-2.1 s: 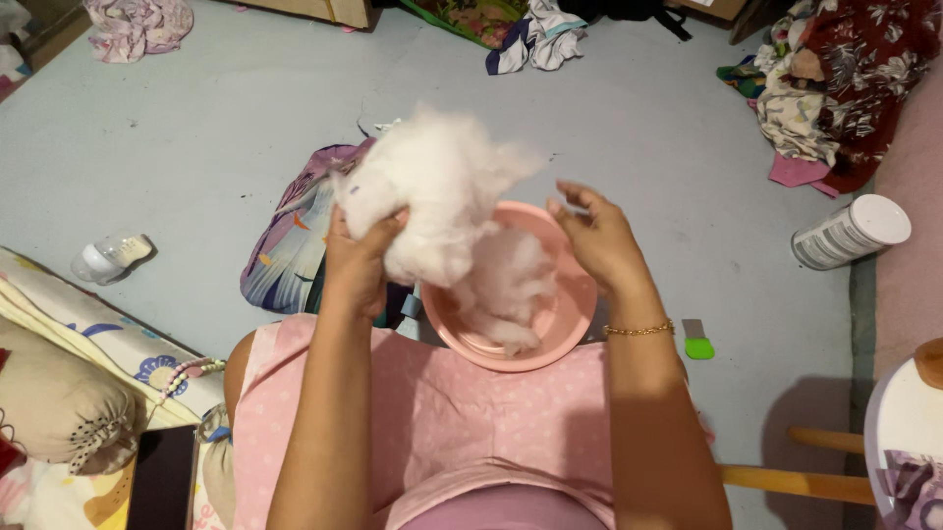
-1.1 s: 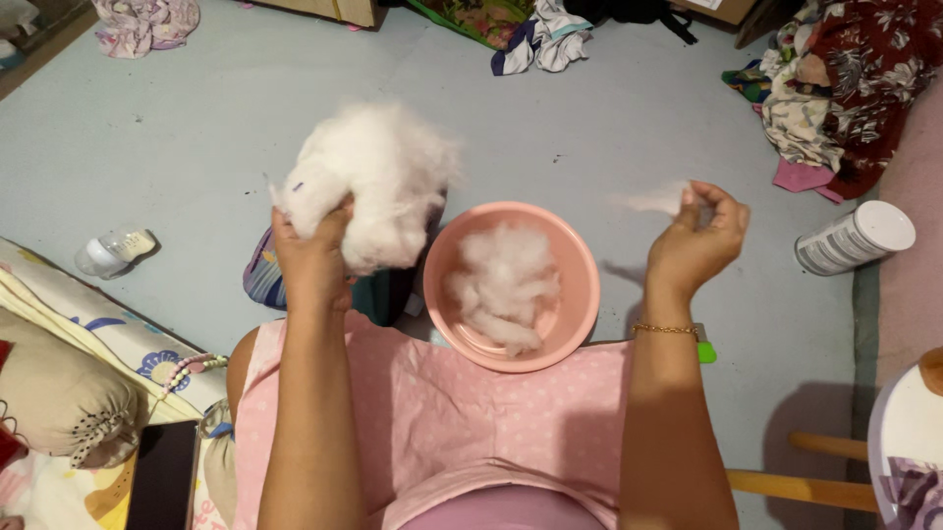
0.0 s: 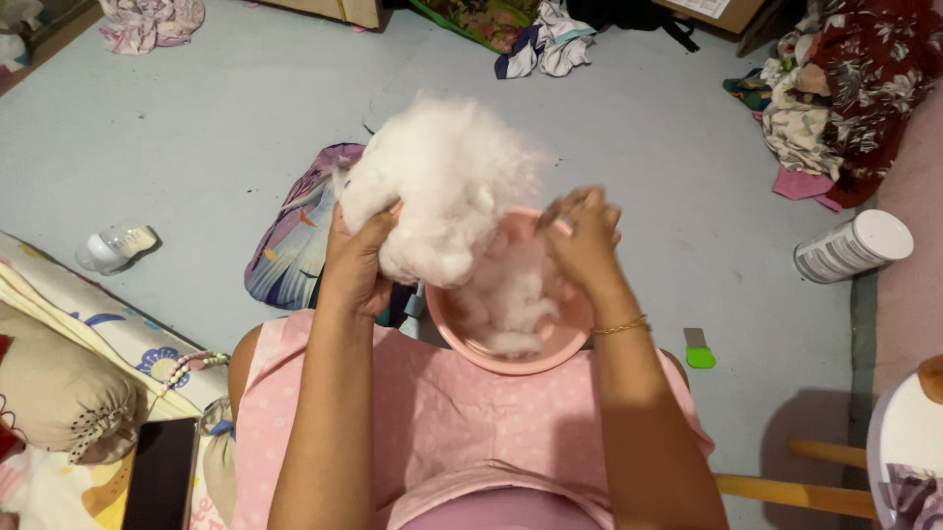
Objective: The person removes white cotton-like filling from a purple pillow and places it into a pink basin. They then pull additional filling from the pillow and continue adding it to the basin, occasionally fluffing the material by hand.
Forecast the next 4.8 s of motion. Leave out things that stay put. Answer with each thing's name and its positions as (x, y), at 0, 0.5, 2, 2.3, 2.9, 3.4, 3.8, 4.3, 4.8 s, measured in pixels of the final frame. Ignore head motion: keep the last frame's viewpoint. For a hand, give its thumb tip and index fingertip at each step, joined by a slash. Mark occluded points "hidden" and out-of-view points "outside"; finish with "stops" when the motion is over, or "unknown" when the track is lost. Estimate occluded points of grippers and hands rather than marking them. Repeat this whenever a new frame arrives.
large clump of white cotton filling: (435, 188) (455, 198) (467, 204) (458, 203) (411, 181) (460, 193) (448, 193) (386, 184) (452, 201)
left hand: (399, 210)/(377, 173) (411, 219)/(389, 182) (421, 221)/(408, 180) (409, 219)/(398, 180) (365, 198)/(365, 165) (406, 207)/(406, 173) (403, 205)/(397, 169) (355, 200)/(346, 165) (413, 214)/(409, 174)
right hand: (545, 221)/(546, 212) (554, 186)/(554, 170) (552, 179)/(555, 175) (606, 167)/(610, 167) (553, 243)/(561, 213) (552, 181)/(555, 173) (604, 170)/(608, 165) (677, 182)/(683, 178) (561, 179)/(558, 156)

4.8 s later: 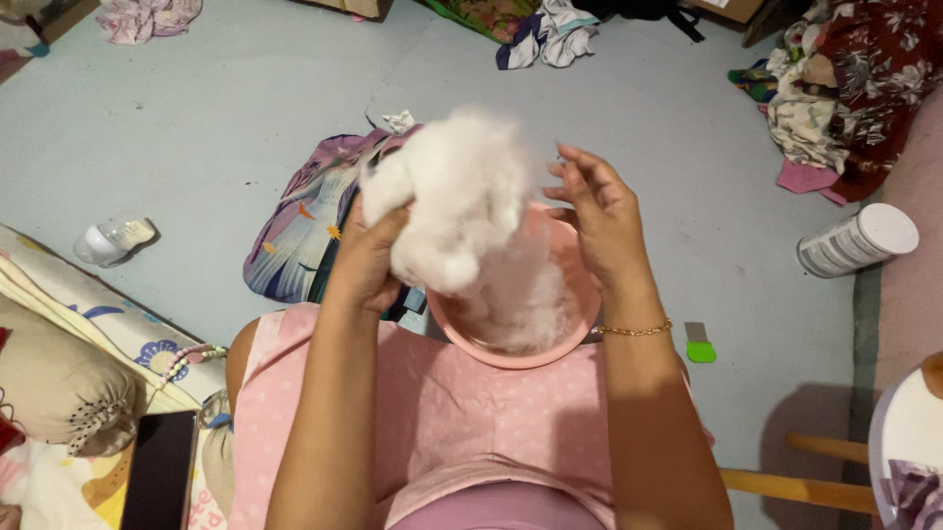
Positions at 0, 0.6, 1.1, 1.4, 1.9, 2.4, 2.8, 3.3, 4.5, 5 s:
large clump of white cotton filling: (451, 197) (413, 195) (423, 183) (473, 199) (414, 193) (434, 195) (470, 202) (444, 194) stops
left hand: (412, 211)/(408, 171) (382, 205)/(374, 172) (388, 197)/(386, 161) (435, 212)/(424, 176) (381, 202)/(375, 169) (396, 208)/(392, 168) (422, 214)/(412, 177) (400, 206)/(386, 173) (391, 202)/(380, 162) (398, 207)/(389, 169)
right hand: (561, 175)/(558, 152) (662, 142)/(668, 148) (554, 230)/(559, 206) (524, 191)/(531, 171) (670, 145)/(670, 149) (564, 194)/(564, 191) (561, 184)/(562, 179) (625, 164)/(626, 161) (502, 261)/(509, 258) (576, 182)/(579, 176)

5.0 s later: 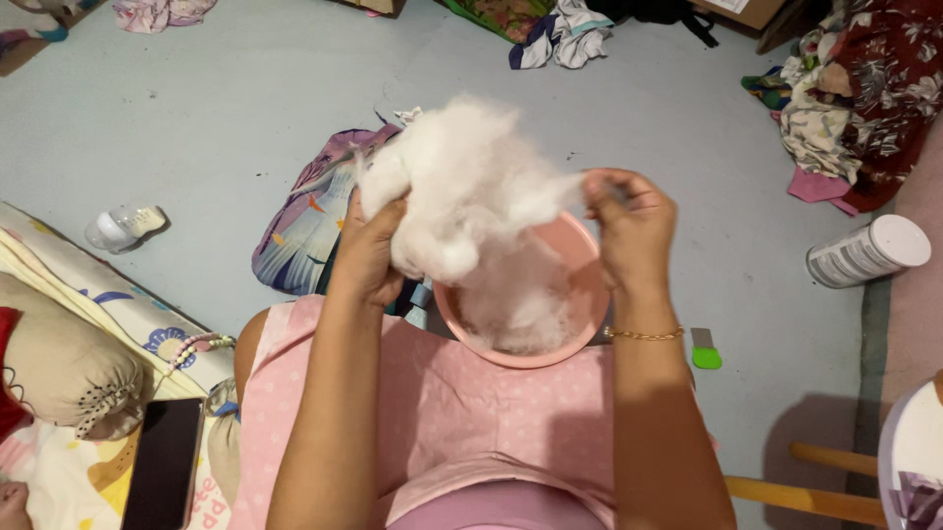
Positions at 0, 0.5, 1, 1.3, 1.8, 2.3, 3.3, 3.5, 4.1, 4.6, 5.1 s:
large clump of white cotton filling: (457, 185) (428, 176) (477, 196) (476, 192) (435, 182) (489, 207) (464, 192) (477, 197) (409, 181) (369, 176) (426, 176)
left hand: (409, 200)/(401, 161) (388, 187)/(382, 148) (438, 206)/(432, 169) (422, 204)/(414, 165) (391, 193)/(384, 156) (449, 216)/(438, 179) (420, 206)/(409, 172) (438, 208)/(432, 170) (373, 195)/(359, 159) (340, 193)/(306, 165) (389, 187)/(386, 151)
right hand: (589, 180)/(592, 174) (574, 253)/(584, 227) (544, 185)/(550, 167) (607, 162)/(611, 161) (585, 242)/(585, 218) (553, 191)/(564, 150) (589, 176)/(571, 162) (544, 193)/(543, 186) (675, 177)/(677, 177) (732, 194)/(733, 198) (583, 209)/(576, 183)

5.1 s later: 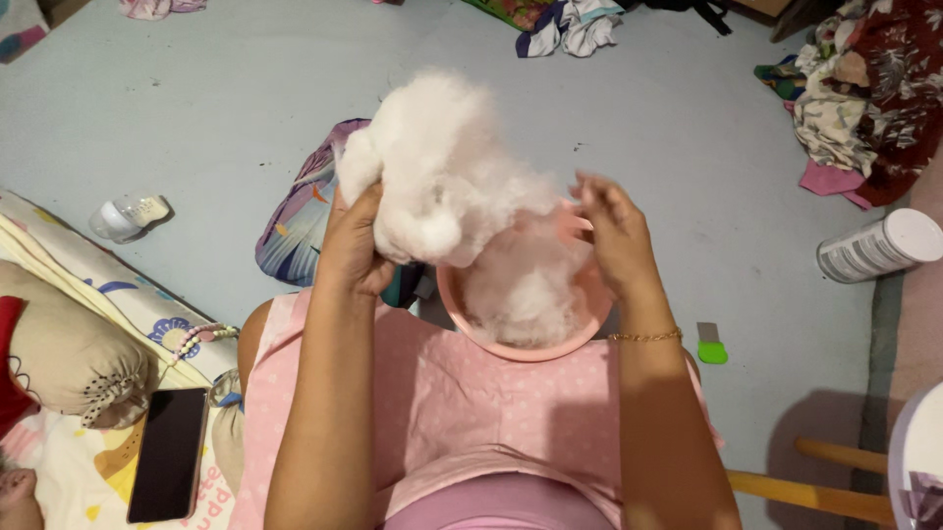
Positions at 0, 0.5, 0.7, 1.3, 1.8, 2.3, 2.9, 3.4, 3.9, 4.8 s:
large clump of white cotton filling: (430, 169) (400, 166) (396, 168) (450, 162) (432, 158) (400, 158) (355, 152) (438, 141) (367, 140) (469, 159)
left hand: (393, 180)/(391, 144) (367, 176)/(360, 142) (363, 178)/(355, 142) (436, 184)/(393, 157) (420, 177)/(381, 148) (393, 179)/(344, 156) (341, 173)/(296, 157) (423, 164)/(381, 142) (352, 159)/(307, 147) (450, 179)/(409, 148)
right hand: (586, 205)/(579, 179) (639, 179)/(646, 175) (615, 219)/(623, 204) (486, 230)/(493, 204) (571, 188)/(580, 185) (633, 178)/(654, 173) (592, 237)/(590, 208) (531, 217)/(529, 199) (644, 181)/(651, 173) (538, 212)/(541, 177)

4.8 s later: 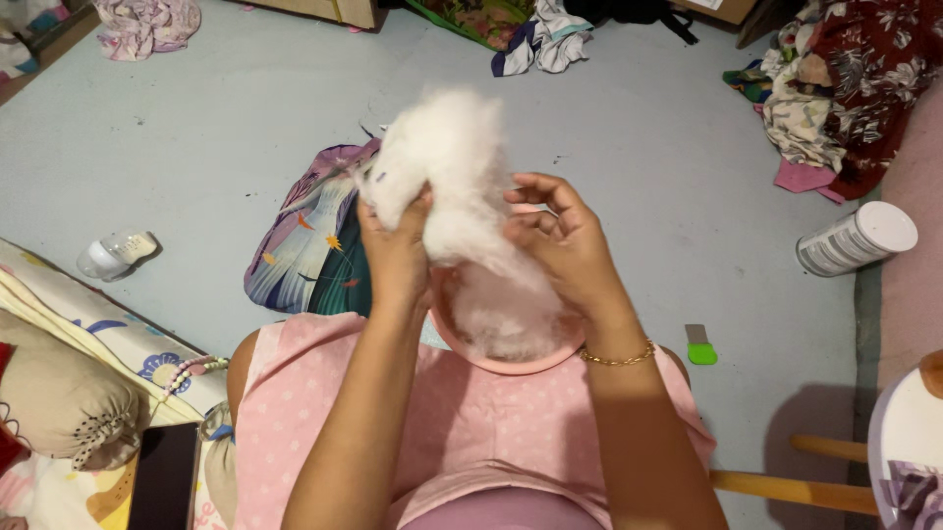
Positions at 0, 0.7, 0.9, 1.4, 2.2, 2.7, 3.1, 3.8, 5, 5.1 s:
large clump of white cotton filling: (445, 174) (454, 199) (479, 204) (489, 224) (466, 211) (500, 218) (486, 218) (418, 198) (476, 179) (480, 176)
left hand: (428, 195)/(387, 166) (445, 213)/(407, 182) (459, 222)/(428, 190) (459, 237)/(434, 203) (448, 225)/(420, 190) (475, 232)/(452, 195) (449, 228)/(424, 197) (401, 217)/(368, 180) (473, 211)/(430, 183) (455, 209)/(439, 186)
right hand: (515, 223)/(517, 188) (537, 210)/(562, 153) (506, 228)/(539, 158) (562, 199)/(562, 199) (571, 212)/(567, 176) (570, 180)/(570, 180) (636, 164)/(634, 169) (484, 295)/(499, 255) (480, 247)/(512, 158) (500, 248)/(518, 154)

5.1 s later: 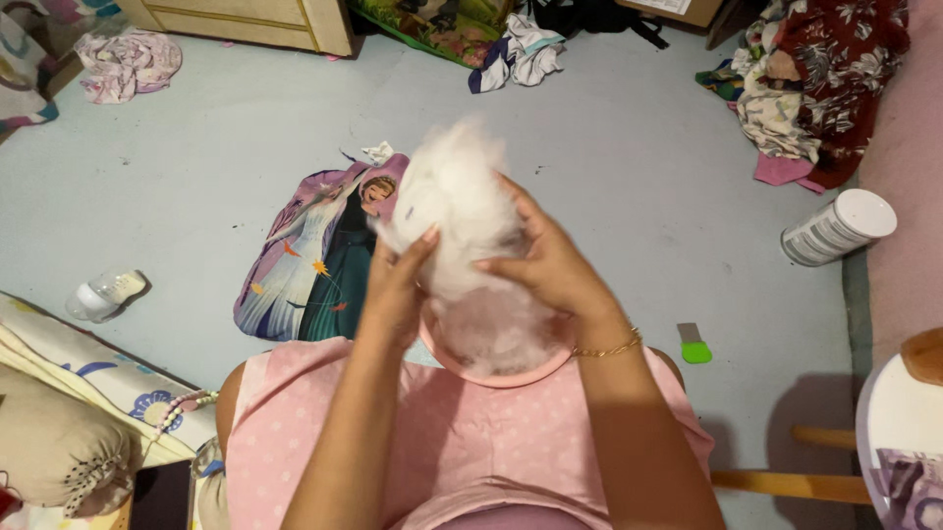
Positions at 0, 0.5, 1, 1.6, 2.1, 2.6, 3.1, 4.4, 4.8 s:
large clump of white cotton filling: (454, 199) (426, 202) (403, 193) (335, 199) (398, 195) (424, 195) (358, 193) (396, 191) (374, 190)
left hand: (431, 233)/(415, 209) (427, 224)/(416, 198) (403, 218)/(379, 189) (336, 222)/(317, 200) (399, 222)/(373, 190) (419, 222)/(383, 188) (333, 214)/(326, 194) (363, 212)/(374, 190) (331, 213)/(352, 187)
right hand: (477, 269)/(490, 174) (492, 256)/(511, 196) (561, 220)/(554, 200) (573, 248)/(568, 216) (523, 219)/(513, 211) (529, 210)/(531, 206) (553, 208)/(555, 204) (543, 199)/(543, 196) (591, 192)/(596, 188)

